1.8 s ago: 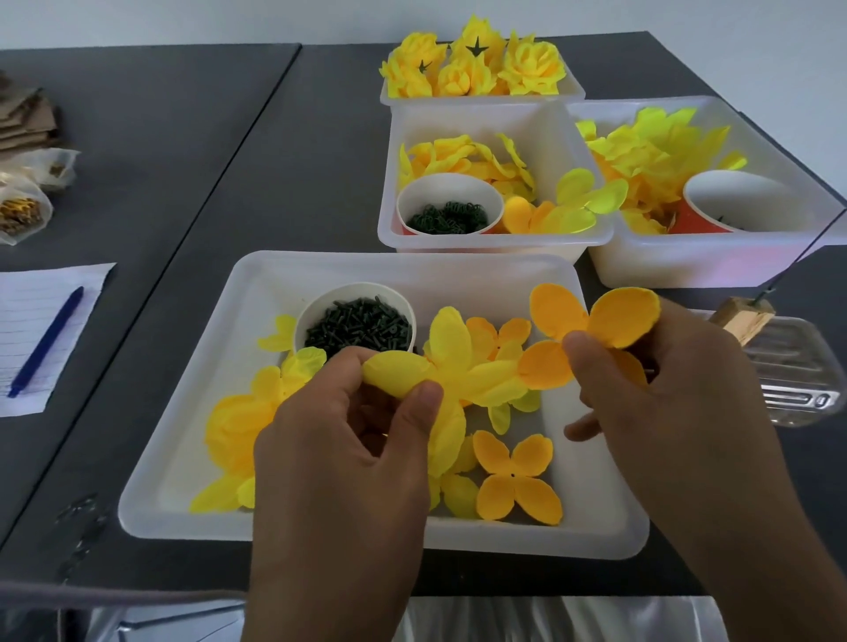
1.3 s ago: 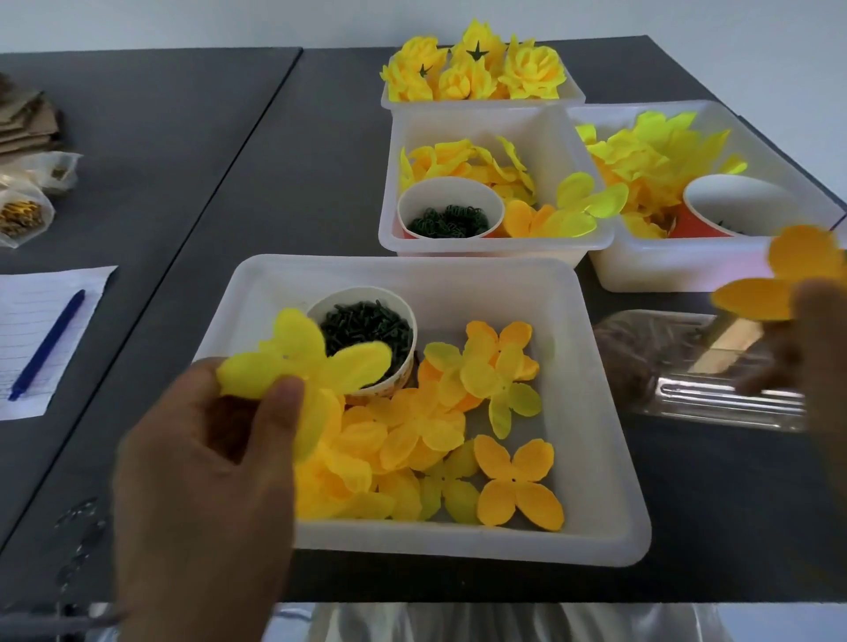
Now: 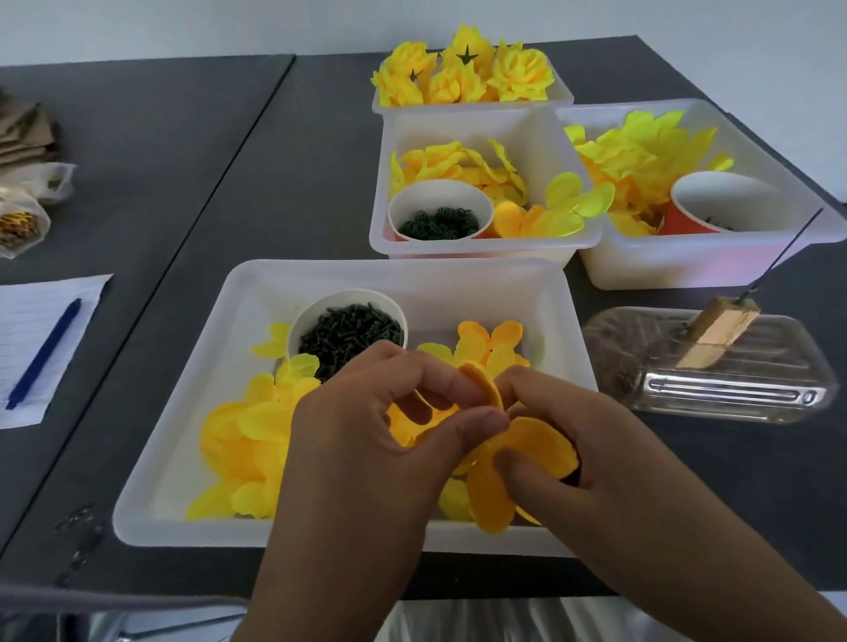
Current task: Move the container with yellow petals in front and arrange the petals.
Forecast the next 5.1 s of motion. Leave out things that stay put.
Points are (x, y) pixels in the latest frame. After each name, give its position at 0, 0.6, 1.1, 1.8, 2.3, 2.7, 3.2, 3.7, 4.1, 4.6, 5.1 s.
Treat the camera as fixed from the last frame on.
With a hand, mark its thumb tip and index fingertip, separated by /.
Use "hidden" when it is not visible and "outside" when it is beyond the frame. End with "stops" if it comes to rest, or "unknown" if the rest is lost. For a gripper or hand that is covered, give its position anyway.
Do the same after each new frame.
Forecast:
orange fabric petal stack: (503, 447) (514, 463) (520, 462) (532, 482) (571, 528) (572, 501) (514, 427) (499, 395) (515, 412) (494, 398) (522, 367)
yellow fabric petal piece: hidden hidden hidden hidden hidden hidden hidden hidden hidden (490, 352) (465, 342)
left hand: (541, 415)/(496, 412) (529, 419)/(509, 411) (535, 433)/(514, 416) (546, 448)/(520, 435) (588, 497)/(554, 480) (594, 470)/(561, 448) (517, 385)/(519, 411) (484, 372)/(489, 392) (509, 388)/(505, 393) (492, 381)/(492, 387) (453, 357)/(464, 369)
right hand: (483, 450)/(474, 423) (495, 469)/(478, 453) (490, 458)/(481, 448) (497, 480)/(489, 472) (545, 551)/(521, 505) (554, 518)/(528, 486) (521, 432)/(500, 443) (559, 359)/(542, 406) (506, 365)/(489, 400) (476, 373)/(463, 402) (487, 355)/(492, 365)

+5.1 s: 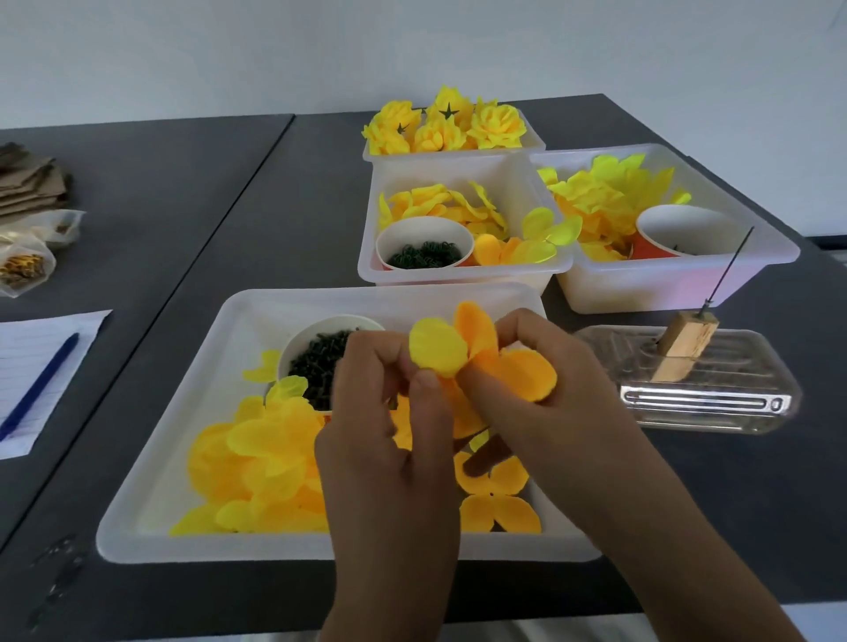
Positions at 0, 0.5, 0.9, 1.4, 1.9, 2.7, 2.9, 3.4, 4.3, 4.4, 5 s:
orange fabric petal stack: (490, 368) (506, 363) (504, 376) (526, 359) (513, 367) (504, 356) (507, 346) (506, 371) (500, 451) (503, 456) (468, 437)
yellow fabric petal piece: (438, 347) (451, 362) (449, 402) (448, 399) (433, 418) (413, 446) (404, 457) (277, 442) (265, 475) stops
left hand: (425, 358)/(436, 370) (437, 369)/(454, 387) (503, 368)/(488, 364) (473, 365)/(473, 386) (464, 411)/(456, 431) (430, 414)/(420, 436) (413, 410)/(393, 456) (295, 453)/(261, 413) (507, 412)/(486, 405) (520, 414)/(486, 408) (492, 395)/(485, 416)
right hand: (459, 360)/(465, 370) (483, 354)/(498, 375) (472, 380)/(486, 385) (513, 343)/(514, 355) (493, 366)/(500, 368) (486, 360)/(494, 373) (505, 350)/(505, 353) (484, 385)/(493, 386) (500, 432)/(466, 419) (502, 438)/(467, 421) (511, 428)/(457, 435)

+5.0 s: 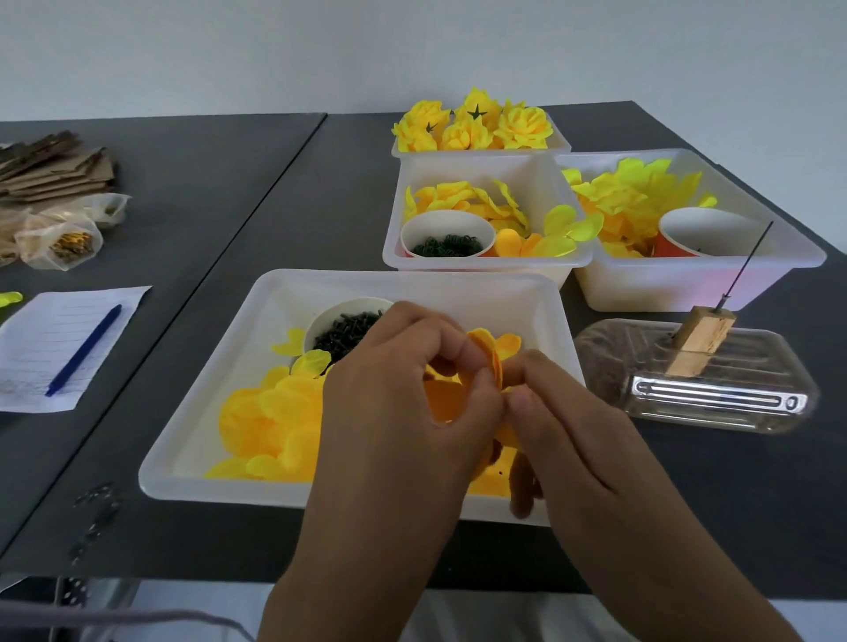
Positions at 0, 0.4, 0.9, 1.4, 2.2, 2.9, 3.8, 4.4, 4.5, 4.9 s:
orange fabric petal stack: (483, 394) (489, 382) (537, 368) (524, 366) (558, 360) (513, 394) (594, 317) (543, 346) (524, 360) (502, 394)
yellow fabric petal piece: hidden (470, 335) (507, 348) (492, 360) (503, 373) (456, 414) (421, 387) (317, 386) stops
left hand: (507, 359)/(500, 376) (474, 359)/(476, 360) (492, 363)/(487, 367) (496, 355)/(496, 373) (487, 377)/(486, 403) (498, 382)/(497, 388) (425, 366)/(424, 385) (303, 351)/(290, 317) (397, 350)/(412, 322) (534, 360)/(506, 361)
right hand: (524, 380)/(473, 396) (540, 362)/(525, 399) (537, 333)/(521, 381) (493, 352)/(498, 367) (543, 339)/(555, 363) (481, 385)/(506, 407) (557, 317)/(558, 344) (521, 371)/(518, 367) (511, 374)/(505, 371) (481, 390)/(475, 380)

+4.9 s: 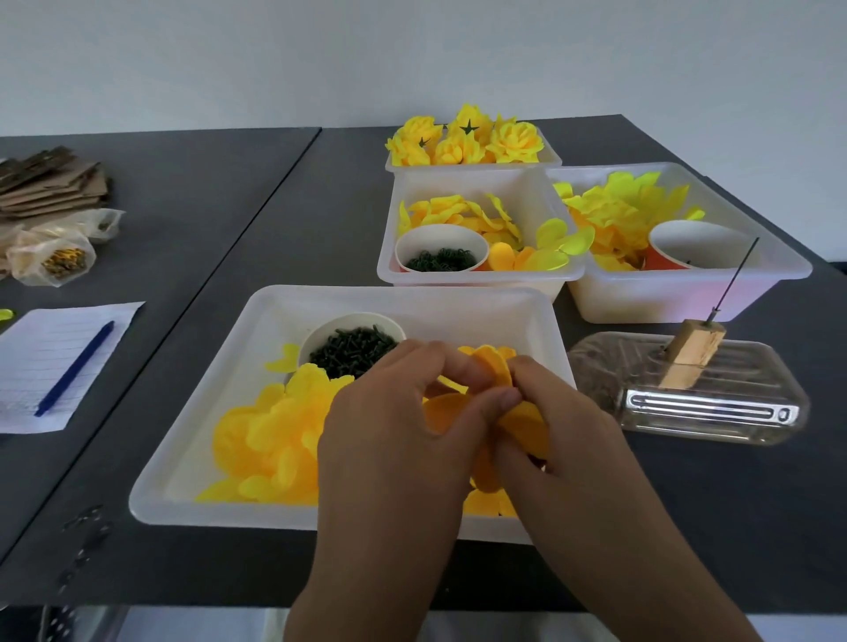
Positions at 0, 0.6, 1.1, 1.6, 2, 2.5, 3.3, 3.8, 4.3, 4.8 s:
orange fabric petal stack: (496, 413) (513, 432) (496, 408) (518, 413) (522, 382) (528, 389) (559, 382) (588, 362) (542, 381) (549, 386)
yellow fabric petal piece: hidden hidden hidden (505, 375) (509, 371) (492, 400) (497, 394) (522, 397) (483, 409) (465, 399)
left hand: (528, 380)/(500, 380) (539, 389)/(511, 393) (512, 372)/(510, 379) (507, 390)/(507, 394) (521, 384)/(510, 394) (514, 399)/(509, 410) (501, 392)/(473, 437) (495, 393)/(506, 436) (530, 389)/(502, 418) (490, 422)/(469, 466)
right hand: (475, 409)/(469, 399) (486, 418)/(478, 404) (479, 399)/(455, 381) (531, 373)/(518, 409) (539, 352)/(535, 392) (522, 379)/(538, 394) (573, 350)/(567, 375) (587, 316)/(589, 350) (511, 375)/(509, 388) (537, 373)/(546, 392)

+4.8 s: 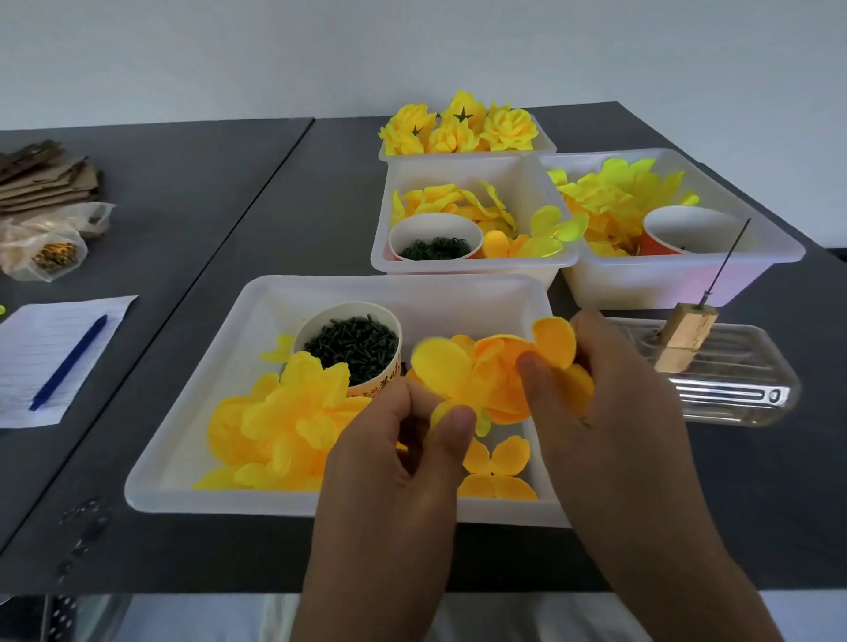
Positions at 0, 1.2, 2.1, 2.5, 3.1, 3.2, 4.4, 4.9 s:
orange fabric petal stack: (540, 368) (496, 383) (466, 439) (466, 439) (466, 439) (466, 439) (466, 393) (408, 357)
yellow fabric petal piece: (457, 381) (390, 347) (429, 351) (489, 406) (497, 287) (462, 300) hidden hidden
pile of yellow fabric petals: (278, 434) (278, 434) (278, 434) (278, 434) (285, 425) (294, 425) (280, 414) (272, 430)
left hand: (481, 403)/(461, 447) (373, 364)/(400, 403) (422, 367)/(443, 425) (417, 367)/(383, 321) (235, 373)/(227, 392) (249, 385)/(239, 397) (417, 455)/(418, 408) (431, 347)/(415, 280)
right hand: (528, 354)/(538, 374) (466, 393)/(475, 358) (478, 391)/(459, 412) (495, 375)/(484, 393) (498, 227)/(539, 303) (449, 248)/(504, 304) (484, 358)/(515, 368) (457, 351)/(497, 384)

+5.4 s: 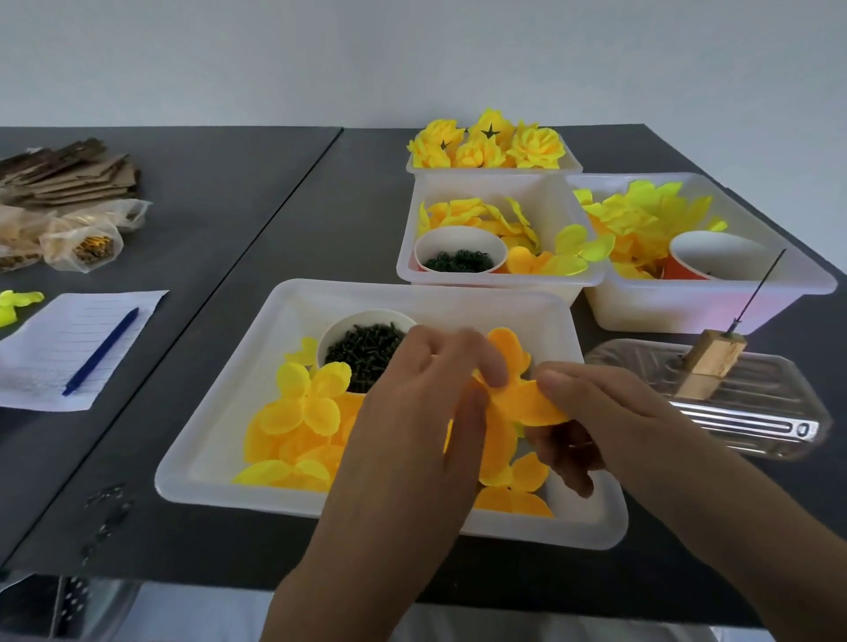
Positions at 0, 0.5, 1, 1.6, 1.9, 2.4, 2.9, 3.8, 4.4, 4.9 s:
orange fabric petal stack: (506, 400) (505, 402) (504, 444) (517, 457) (519, 459) (507, 427) (527, 443) (542, 396) (521, 404) (524, 414)
left hand: (477, 382)/(507, 374) (501, 378)/(501, 376) (545, 406)/(520, 406) (549, 412)/(524, 404) (546, 418)/(522, 403) (532, 408)/(529, 407) (528, 406)/(523, 410) (474, 404)/(490, 406) (591, 434)/(547, 420) (504, 415)/(483, 453)
right hand: (542, 378)/(527, 435) (488, 417)/(486, 408) (508, 418)/(497, 435) (530, 433)/(520, 423) (520, 420)/(497, 416) (503, 420)/(494, 416) (533, 408)/(502, 430) (553, 373)/(536, 402) (511, 405)/(508, 411) (528, 393)/(528, 403)

